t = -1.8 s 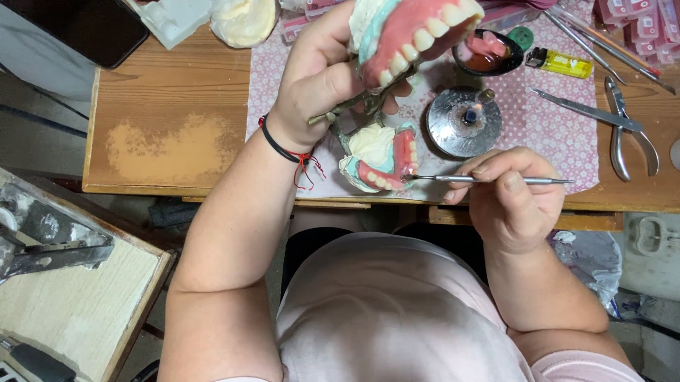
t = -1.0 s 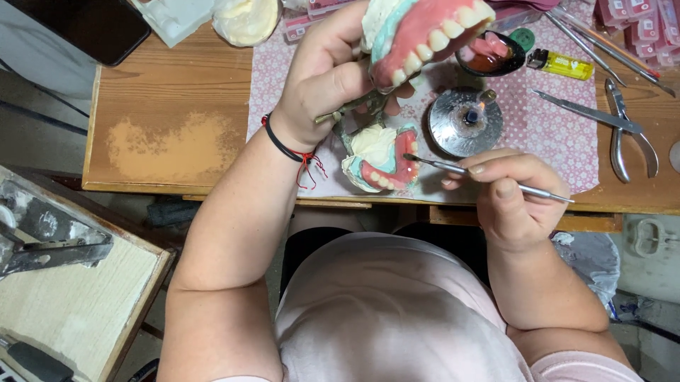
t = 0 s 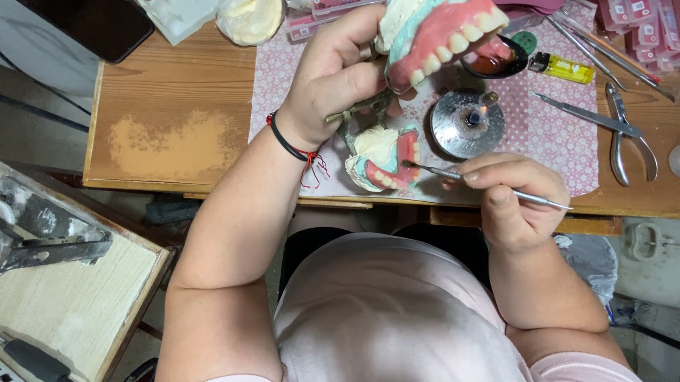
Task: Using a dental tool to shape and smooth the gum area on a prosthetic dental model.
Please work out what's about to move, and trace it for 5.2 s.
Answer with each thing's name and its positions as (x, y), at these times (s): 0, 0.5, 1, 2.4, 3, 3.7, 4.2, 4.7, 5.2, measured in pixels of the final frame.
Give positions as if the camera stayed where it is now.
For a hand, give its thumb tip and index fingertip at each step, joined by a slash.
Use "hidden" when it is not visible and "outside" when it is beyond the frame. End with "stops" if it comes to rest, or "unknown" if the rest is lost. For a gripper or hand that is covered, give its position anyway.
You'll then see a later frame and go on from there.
dental articulator with denture models: (393, 100) (394, 100) (397, 102) (375, 106) (371, 112) (371, 110) (360, 101) (357, 102) (365, 87)
metal wax spatula: (489, 186) (483, 179) (497, 156) (521, 144) (486, 154) (490, 152) (481, 155) (480, 158) (540, 137)
left hand: (390, 72)/(422, 31) (394, 74)/(420, 36) (382, 76)/(425, 26) (331, 90)/(389, 24) (320, 87)/(381, 35) (324, 91)/(380, 27) (300, 54)/(392, 59) (307, 40)/(394, 60) (321, 55)/(373, 0)
right hand: (493, 185)/(471, 179) (483, 180)/(465, 170) (507, 154)/(487, 150) (544, 132)/(518, 139) (511, 141)/(489, 149) (518, 140)/(494, 147) (513, 147)/(491, 151) (511, 154)/(482, 154) (562, 131)/(534, 131)

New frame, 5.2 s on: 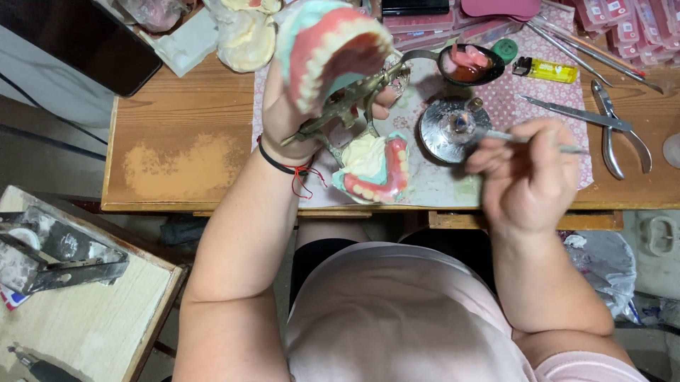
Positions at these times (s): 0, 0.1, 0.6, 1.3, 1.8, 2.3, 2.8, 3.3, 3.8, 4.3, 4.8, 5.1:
dental articulator with denture models: (348, 106) (360, 101) (372, 105) (370, 107) (373, 106) (373, 101) (378, 104) (374, 109) stops
metal wax spatula: (521, 140) (537, 130) (534, 129) (486, 157) (493, 154) (545, 90) (469, 154) (454, 158) (451, 172) (458, 171) (464, 170) (466, 177)
left hand: (305, 81)/(350, 29) (336, 86)/(364, 24) (364, 89)/(391, 37) (368, 79)/(388, 61) (371, 80)/(388, 65) (366, 75)/(383, 58) (380, 75)/(367, 89) (383, 81)/(370, 92) (385, 83)/(374, 94) (381, 88)/(374, 90) (378, 90)/(376, 89) (375, 90)/(376, 88)
right hand: (540, 133)/(515, 136) (553, 118)/(530, 122) (562, 115)/(530, 124) (484, 155)/(470, 152) (495, 150)/(480, 145) (559, 77)/(541, 80) (487, 145)/(469, 149) (458, 159)/(447, 157) (450, 173)/(439, 169) (460, 172)/(448, 169) (470, 169)/(455, 166) (474, 174)/(457, 171)

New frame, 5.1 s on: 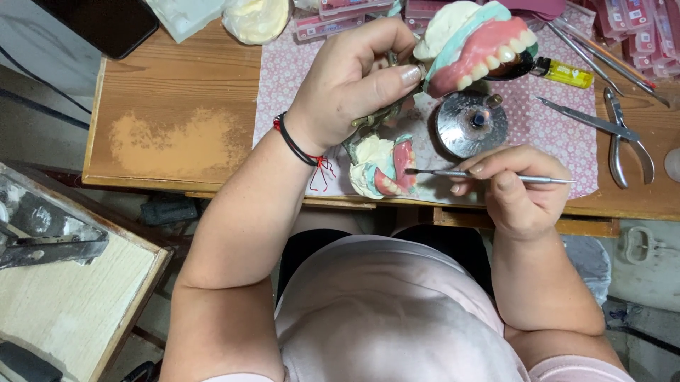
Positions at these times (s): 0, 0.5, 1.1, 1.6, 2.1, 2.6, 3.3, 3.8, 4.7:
dental articulator with denture models: (409, 98) (410, 99) (415, 95) (406, 108) (394, 112) (401, 113) (417, 103) (416, 105) (414, 99)
metal wax spatula: (488, 176) (474, 174) (554, 131) (557, 134) (555, 135) (557, 134) (512, 184) (502, 183) (484, 178)
left hand: (415, 74)/(410, 73) (415, 76)/(412, 73) (403, 78)/(414, 58) (360, 95)/(410, 35) (333, 116)/(385, 22) (336, 115)/(393, 24) (401, 85)/(424, 62) (401, 85)/(429, 60) (410, 80)/(423, 64)
right hand: (497, 174)/(477, 169) (476, 179)/(460, 168) (579, 118)/(552, 127) (581, 120)/(553, 129) (580, 123)/(553, 130) (585, 121)/(556, 130) (521, 186)/(498, 179) (509, 188)/(485, 177) (479, 181)/(464, 175)

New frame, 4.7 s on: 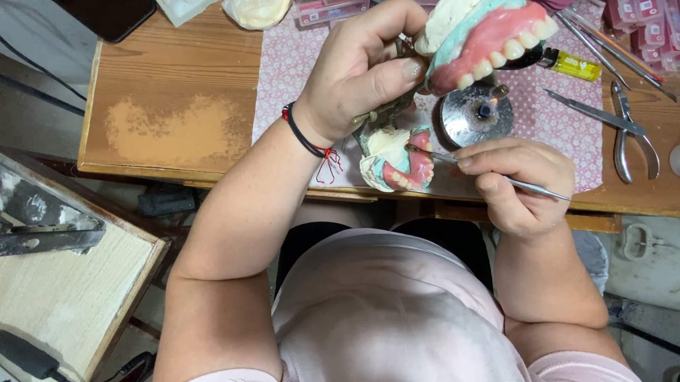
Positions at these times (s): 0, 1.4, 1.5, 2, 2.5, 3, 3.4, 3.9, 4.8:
dental articulator with denture models: (421, 89) (423, 88) (424, 88) (422, 86) (411, 97) (407, 99) (405, 97) stops
metal wax spatula: (489, 173) (500, 189) (501, 178) (527, 178) (586, 96) (515, 189) (515, 189) (589, 92) (508, 187)
left hand: (418, 69)/(431, 53) (415, 69)/(430, 51) (414, 70)/(429, 52) (409, 67)/(428, 45) (355, 110)/(395, 43) (377, 103)/(400, 37) (358, 101)/(390, 40) (352, 105)/(396, 23) (365, 90)/(385, 38)
right hand: (484, 176)/(468, 169) (493, 191)/(476, 183) (500, 182)/(481, 176) (538, 177)/(509, 169) (604, 81)/(576, 83) (531, 194)/(505, 184) (529, 194)/(506, 184) (611, 77)/(579, 79) (523, 196)/(498, 185)

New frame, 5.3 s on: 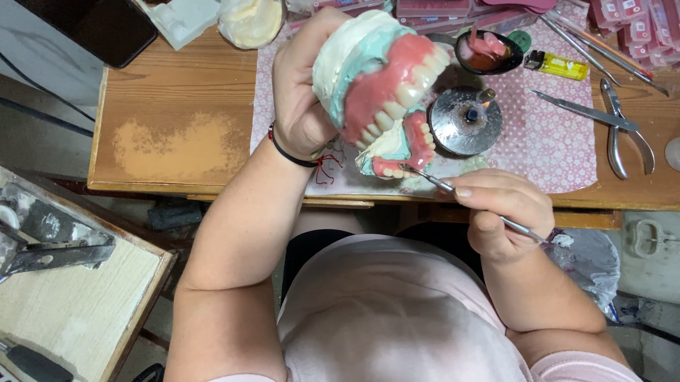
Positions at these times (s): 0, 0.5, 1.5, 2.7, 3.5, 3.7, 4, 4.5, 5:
dental articulator with denture models: (382, 104) (396, 104) (403, 105) (372, 96) (362, 93) (359, 89) (343, 85) (335, 68) (330, 51)
metal wax spatula: (476, 205) (486, 179) (488, 178) (478, 211) (524, 195) (572, 113) (578, 117) (575, 118) (565, 142)
left hand: (338, 108)/(369, 49) (340, 119)/(380, 57) (356, 111)/(383, 60) (314, 119)/(361, 14) (304, 114)/(348, 5) (297, 103)/(331, 5) (278, 29)/(373, 26) (258, 32)/(372, 35) (282, 27)/(334, 16)
right hand: (485, 220)/(459, 197) (493, 185)/(473, 172) (494, 184)/(477, 175) (492, 235)/(463, 206) (539, 211)/(513, 191) (586, 115)/(577, 101) (577, 109)/(572, 103) (567, 165)/(574, 113) (549, 142)/(549, 132)

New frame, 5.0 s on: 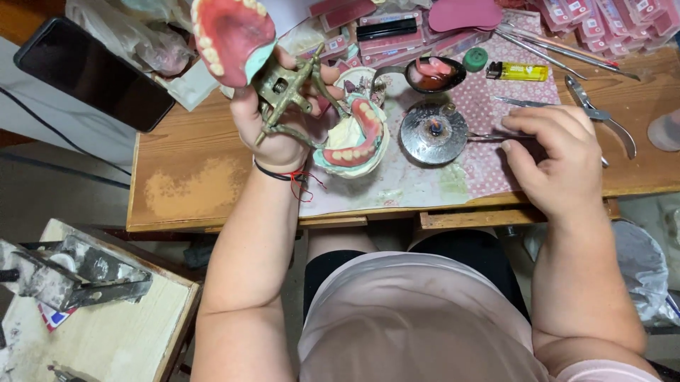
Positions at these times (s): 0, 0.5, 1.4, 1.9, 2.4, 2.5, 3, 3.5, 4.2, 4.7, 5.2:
dental articulator with denture models: (292, 93) (313, 127) (325, 172) (322, 170) (326, 172) (326, 174) (332, 170) (332, 168) (330, 169) stops
thin metal carver with curved tip: (540, 54) (540, 54) (540, 54) (540, 54) (540, 54) (540, 54) (540, 54) (536, 48) (598, 91) (426, 165) (546, 181)
left hand: (250, 82)/(292, 66) (284, 118)/(319, 107) (317, 147)/(326, 131) (299, 200)/(307, 124) (339, 226)/(308, 129) (341, 225)/(307, 130) (345, 223)/(315, 129) (343, 223)/(315, 128) (342, 225)/(311, 129) stops
right hand: (508, 139)/(504, 131) (386, 227)/(374, 146) (338, 215)/(354, 177) (343, 208)/(353, 177) (392, 185)/(392, 159) (457, 145)/(457, 139) (540, 112)/(545, 109) (574, 68)/(562, 46) (592, 102)/(590, 86) (406, 169)/(413, 144) (521, 183)/(507, 177)

